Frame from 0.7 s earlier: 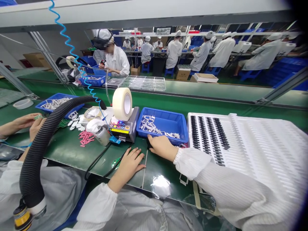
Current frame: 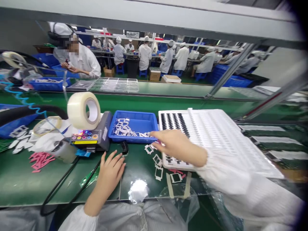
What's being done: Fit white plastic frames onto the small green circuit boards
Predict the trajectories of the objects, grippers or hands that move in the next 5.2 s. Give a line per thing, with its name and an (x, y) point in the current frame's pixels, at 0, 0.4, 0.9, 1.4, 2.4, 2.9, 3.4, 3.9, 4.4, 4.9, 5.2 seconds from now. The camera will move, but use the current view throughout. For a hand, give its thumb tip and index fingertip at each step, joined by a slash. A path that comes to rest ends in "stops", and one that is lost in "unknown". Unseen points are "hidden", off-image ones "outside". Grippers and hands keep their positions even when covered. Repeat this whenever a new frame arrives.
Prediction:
stack of small black display panels: hidden hidden (187, 189) (171, 187) (169, 183) (175, 181) (169, 184) (170, 178) (169, 177) (173, 184) (171, 188)
left hand: (123, 163)/(125, 159) (141, 171)/(147, 167) (195, 188)/(200, 194) (176, 177)/(180, 182) (170, 170)/(176, 179) (172, 166)/(181, 179) (172, 171)/(174, 180) (170, 165)/(177, 173) (171, 168)/(177, 172) (177, 181)/(182, 174) (183, 192)/(184, 183)
right hand: (156, 141)/(152, 135) (192, 137)/(190, 138) (194, 188)/(193, 186) (189, 162)/(189, 164) (189, 159)/(189, 161) (178, 179)/(178, 181) (188, 155)/(187, 156) (186, 169)/(185, 170) (169, 191)/(158, 166) (169, 188)/(160, 170) (176, 207)/(162, 175)

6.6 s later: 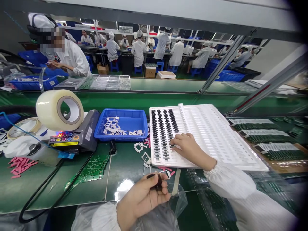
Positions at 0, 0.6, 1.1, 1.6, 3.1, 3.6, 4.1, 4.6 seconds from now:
stack of small black display panels: (156, 180) (153, 175) (160, 182) (157, 180) (154, 177) (156, 177) (155, 177) (153, 175)
left hand: (159, 173)/(166, 177) (155, 167)/(163, 170) (164, 178)/(168, 175) (163, 179)/(168, 176) (161, 176)/(164, 175) (159, 173)/(165, 173) (159, 177)/(164, 173) (158, 175)/(162, 171)
right hand: (173, 146)/(172, 146) (173, 147)/(175, 150) (165, 202)/(148, 171) (173, 152)/(169, 143) (173, 140)/(172, 144) (162, 171)/(164, 174) (173, 138)/(172, 140) (171, 138)/(172, 141)

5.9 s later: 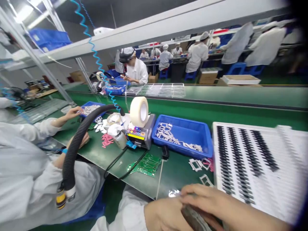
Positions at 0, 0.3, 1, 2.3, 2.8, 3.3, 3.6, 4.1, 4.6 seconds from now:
stack of small black display panels: (195, 218) (193, 223) (172, 155) (175, 158) stops
stack of small black display panels: hidden hidden hidden (286, 167) (238, 214) (205, 187) (205, 185) (214, 199) (212, 197)
left hand: outside outside (176, 166)/(176, 167) (242, 200)/(245, 200) (247, 204)/(255, 219) (216, 180)/(221, 186) (203, 167)/(224, 187) (218, 181)/(231, 199) (216, 181)/(226, 196)
right hand: outside/(180, 202) outside/(187, 221) (175, 161)/(171, 149) (291, 171)/(296, 175) (257, 178)/(253, 177) (263, 171)/(263, 176) (259, 171)/(260, 175) (256, 169)/(253, 169) (265, 165)/(268, 171)

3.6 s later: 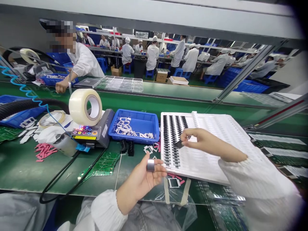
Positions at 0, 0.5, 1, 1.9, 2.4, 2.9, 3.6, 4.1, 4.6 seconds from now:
stack of small black display panels: (151, 166) (156, 174) (155, 173) (158, 177) (158, 173) (160, 177) (160, 175) (158, 173) (157, 172)
left hand: (150, 151)/(162, 162) (159, 159)/(167, 169) (158, 159)/(164, 168) (162, 161)/(167, 168) (158, 157)/(167, 170) (166, 166)/(167, 175) (157, 159)/(170, 173) (156, 159)/(163, 169) (152, 157)/(162, 166)
right hand: (181, 143)/(182, 146) (182, 142)/(180, 142) (186, 138)/(187, 141) (190, 136)/(190, 137) (188, 138)/(189, 140) (182, 142)/(179, 141) (178, 154)/(179, 157) (180, 140)/(179, 140) (185, 135)/(185, 138)

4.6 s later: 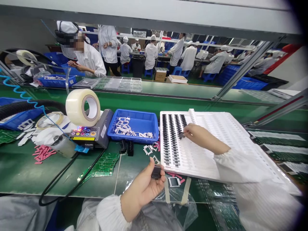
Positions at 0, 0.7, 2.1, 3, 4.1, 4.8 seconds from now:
stack of small black display panels: (156, 172) (156, 175) (147, 177) (143, 185) (130, 165) (123, 159)
left hand: (151, 157)/(162, 166) (153, 158)/(162, 168) (143, 161)/(150, 165) (139, 173)/(146, 167) (122, 185)/(128, 182) (121, 168)/(123, 168)
right hand: (184, 134)/(184, 136) (180, 135)/(180, 135) (143, 187)/(134, 156) (137, 195)/(123, 170) (129, 177)/(128, 163) (142, 153)/(141, 142)

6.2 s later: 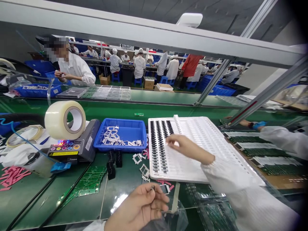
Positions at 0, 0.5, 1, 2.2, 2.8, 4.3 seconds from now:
stack of small black display panels: hidden (173, 134) (154, 186) (145, 178) (141, 177) (136, 172)
left hand: (157, 190)/(162, 194) (148, 177)/(153, 174) (153, 178)/(159, 183) (143, 167)/(152, 172) (139, 166)/(149, 171) (132, 162)/(140, 163)
right hand: (169, 146)/(167, 147) (175, 133)/(175, 135) (156, 171)/(153, 169) (149, 153)/(148, 151) (162, 121)/(162, 118) (167, 120)/(168, 118)

